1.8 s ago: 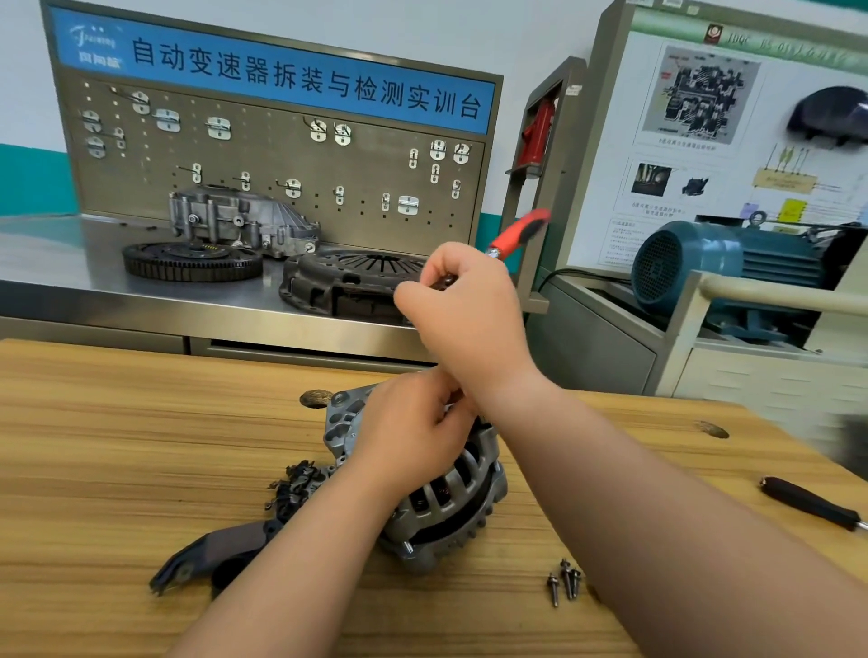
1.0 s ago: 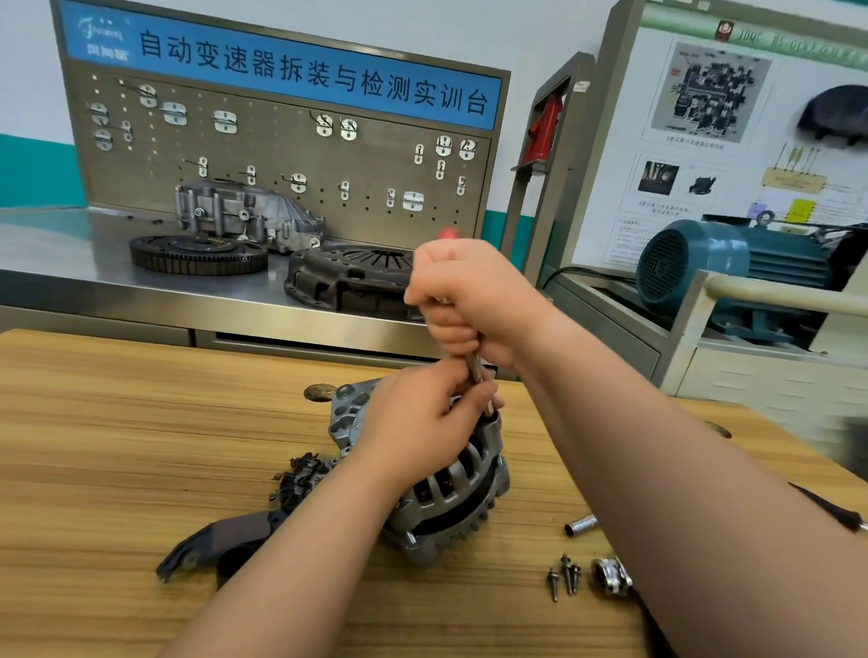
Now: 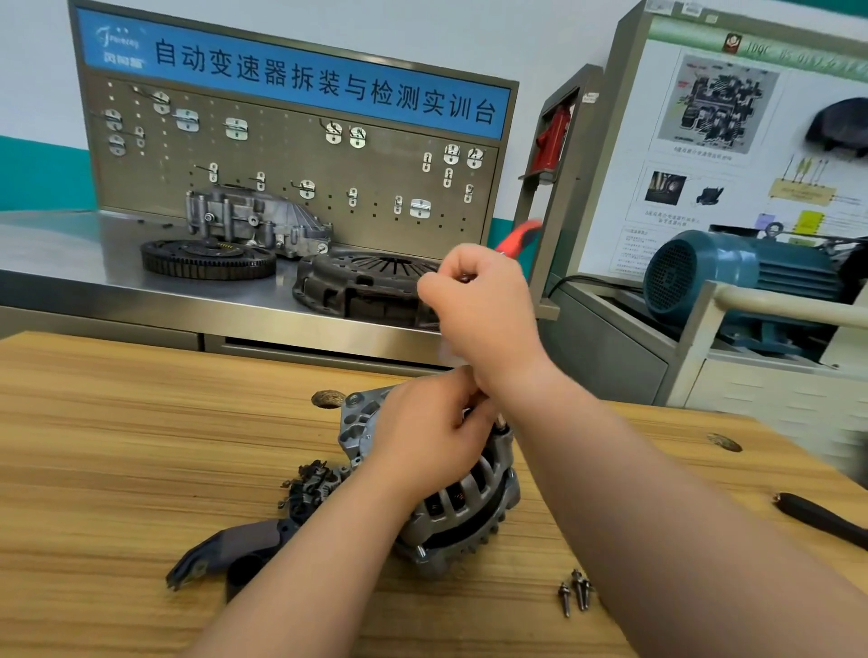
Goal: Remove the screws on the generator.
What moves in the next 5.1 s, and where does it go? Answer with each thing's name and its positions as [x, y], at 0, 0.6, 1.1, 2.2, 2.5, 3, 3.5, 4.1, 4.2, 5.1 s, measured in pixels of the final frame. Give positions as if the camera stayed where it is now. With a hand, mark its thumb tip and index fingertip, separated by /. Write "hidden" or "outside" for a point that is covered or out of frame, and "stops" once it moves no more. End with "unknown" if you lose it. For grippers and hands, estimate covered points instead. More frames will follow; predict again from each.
red-handled ratchet wrench with extension bar: [494, 255] [513, 258] [469, 347] [488, 256] [462, 257] [490, 252] [528, 270] [528, 264] [511, 259] [496, 262]
left hand: [489, 399]/[475, 424] [491, 400]/[480, 429] [496, 397]/[481, 424] [484, 404]/[470, 434] [496, 395]/[492, 423] [497, 394]/[508, 420] [479, 403]/[457, 427] [477, 409]/[459, 430] [488, 400]/[480, 430] [478, 404]/[463, 428]
right hand: [428, 298]/[450, 304] [434, 297]/[454, 305] [424, 305]/[450, 304] [422, 300]/[444, 312] [410, 303]/[440, 305] [418, 292]/[447, 301] [427, 285]/[451, 300] [431, 285]/[457, 301] [428, 289]/[454, 299] [422, 292]/[448, 304]

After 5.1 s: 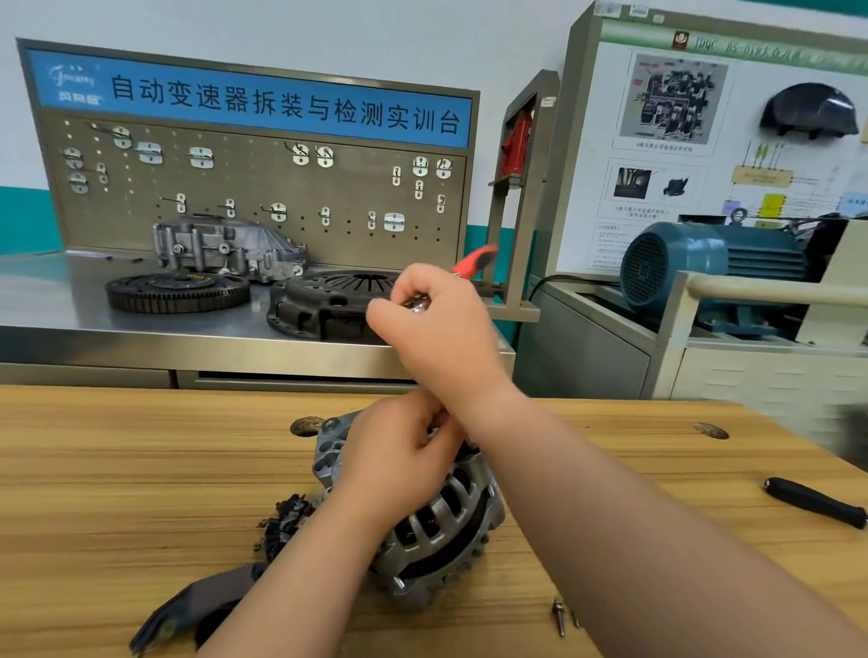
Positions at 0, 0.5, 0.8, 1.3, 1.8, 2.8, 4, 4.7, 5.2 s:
red-handled ratchet wrench with extension bar: [453, 277] [441, 275] [455, 268] [474, 275] [496, 281] [449, 276] [416, 281] [468, 271] [448, 275]
left hand: [449, 423]/[434, 450] [457, 422]/[452, 454] [473, 414]/[477, 435] [459, 424]/[473, 447] [455, 428]/[458, 450] [451, 428]/[439, 450] [456, 429]/[449, 451] [440, 437]/[419, 454] [453, 430]/[446, 443]
right hand: [381, 314]/[407, 324] [382, 319]/[404, 330] [386, 327]/[411, 325] [392, 306]/[414, 317] [397, 298]/[418, 320] [381, 306]/[407, 323] [378, 316]/[399, 327] [387, 307]/[403, 322] [382, 307]/[405, 323]

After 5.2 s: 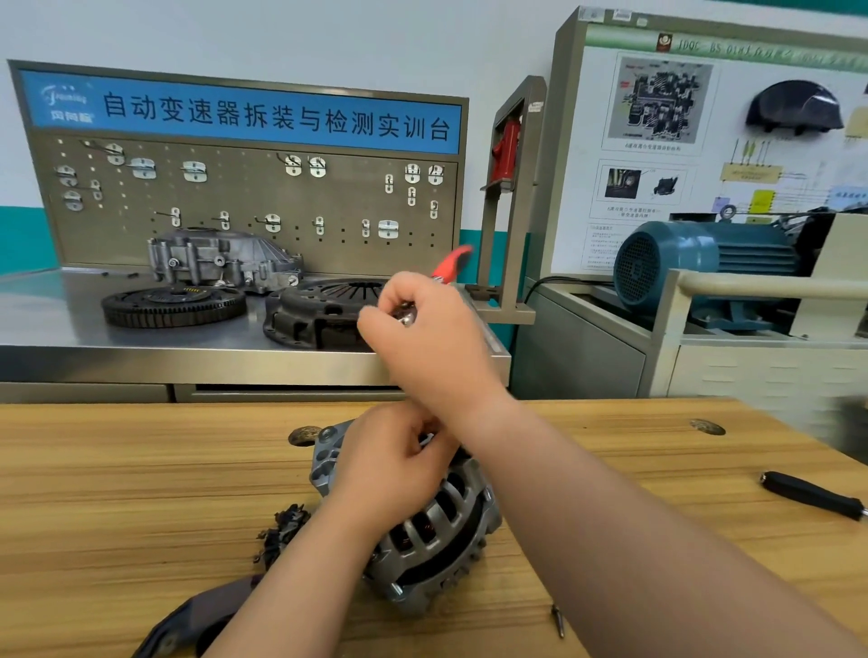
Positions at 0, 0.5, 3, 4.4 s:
red-handled ratchet wrench with extension bar: [435, 282] [426, 382] [382, 320] [416, 287]
left hand: [447, 435]/[440, 448] [469, 422]/[475, 440] [439, 449]/[433, 462] [450, 429]/[440, 426]
right hand: [372, 316]/[395, 332] [349, 335]/[379, 339] [335, 323]/[355, 331] [386, 293]/[378, 299]

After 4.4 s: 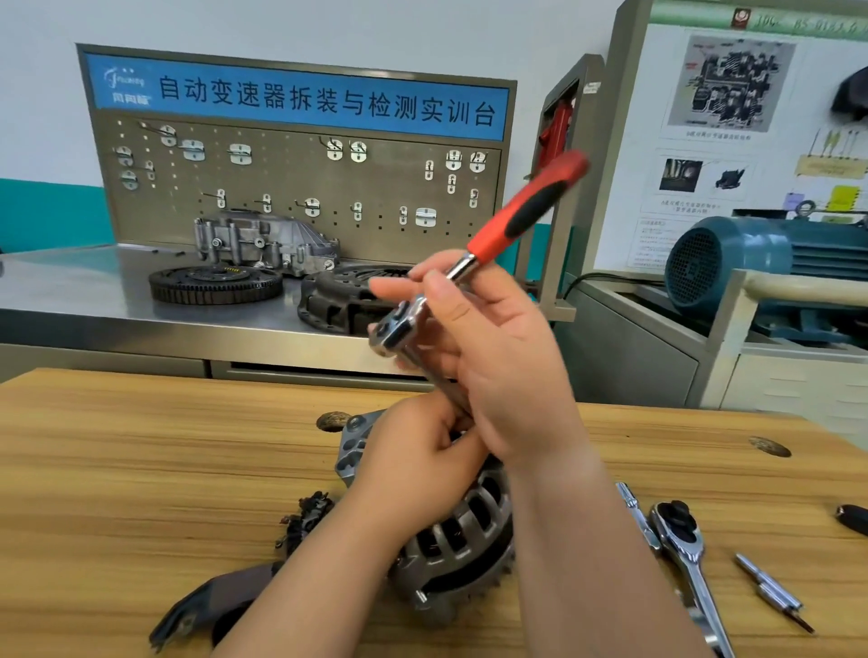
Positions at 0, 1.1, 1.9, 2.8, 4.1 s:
red-handled ratchet wrench with extension bar: [461, 270] [554, 277] [530, 270] [498, 272] [429, 352]
left hand: [487, 431]/[476, 426] [512, 425]/[515, 428] [497, 429]/[488, 448] [513, 428]/[505, 458] [482, 426]/[487, 381]
right hand: [427, 275]/[417, 281] [511, 273]/[488, 269] [477, 270]/[477, 269] [457, 273]/[431, 246] [419, 322]/[390, 278]

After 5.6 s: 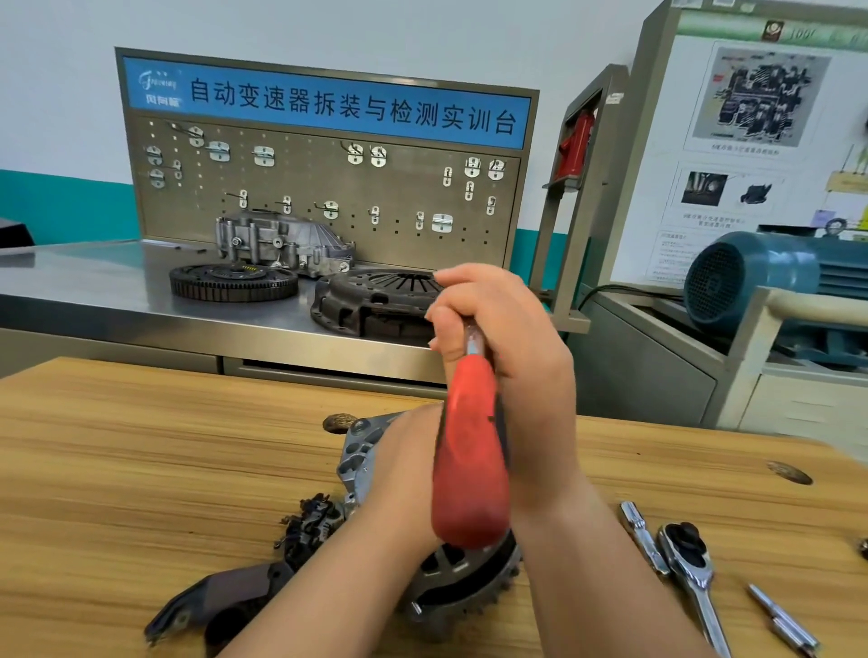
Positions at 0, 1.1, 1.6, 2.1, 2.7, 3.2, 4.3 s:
red-handled ratchet wrench with extension bar: [473, 350] [487, 332] [452, 353] [494, 336] [547, 304] [550, 301] [558, 283]
left hand: [499, 432]/[493, 415] [506, 433]/[524, 409] [493, 429]/[494, 446] [497, 440]/[531, 461] [514, 442]/[506, 452] [507, 440]/[502, 451] [513, 445]/[496, 452]
right hand: [450, 302]/[429, 320] [452, 312]/[428, 320] [438, 311]/[433, 317] [451, 304]/[427, 287] [474, 282]/[452, 245] [486, 285]/[458, 252] [496, 283]/[457, 294]

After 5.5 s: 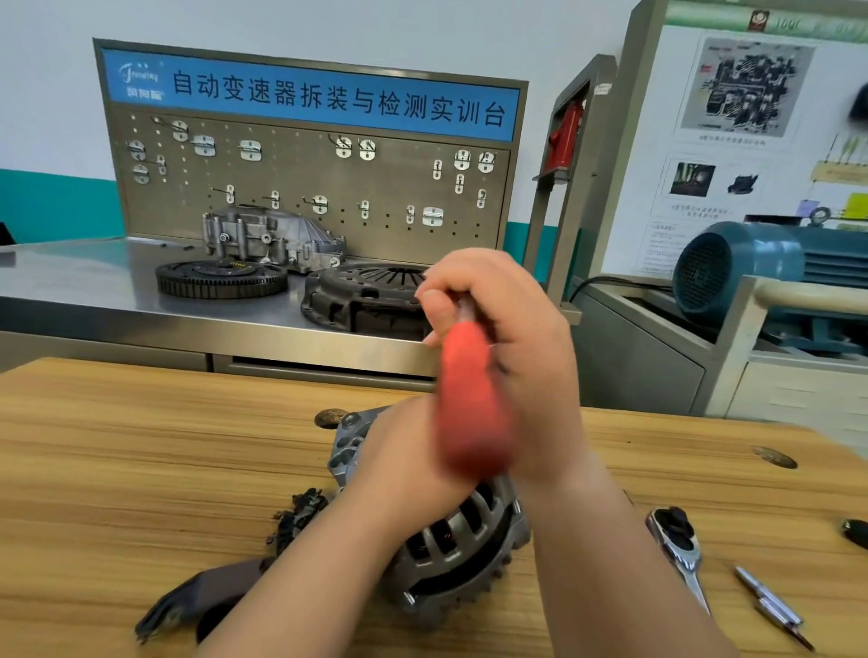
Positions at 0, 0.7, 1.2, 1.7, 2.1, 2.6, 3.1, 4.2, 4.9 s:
red-handled ratchet wrench with extension bar: [467, 323] [515, 262] [538, 266] [522, 264] [507, 259] [515, 257] [481, 260] [524, 264] [468, 335]
left hand: [496, 429]/[492, 459] [508, 432]/[490, 444] [515, 429]/[508, 446] [509, 431]/[508, 452] [518, 430]/[509, 439] [519, 432]/[536, 426] [518, 431]/[528, 433] [517, 428]/[528, 421] [492, 432]/[493, 413]
right hand: [436, 298]/[418, 308] [472, 271]/[436, 276] [479, 262]/[452, 249] [466, 268]/[438, 240] [459, 260]/[431, 244] [483, 255]/[446, 242] [462, 258]/[434, 260] [462, 273]/[448, 280] [427, 304]/[406, 289]

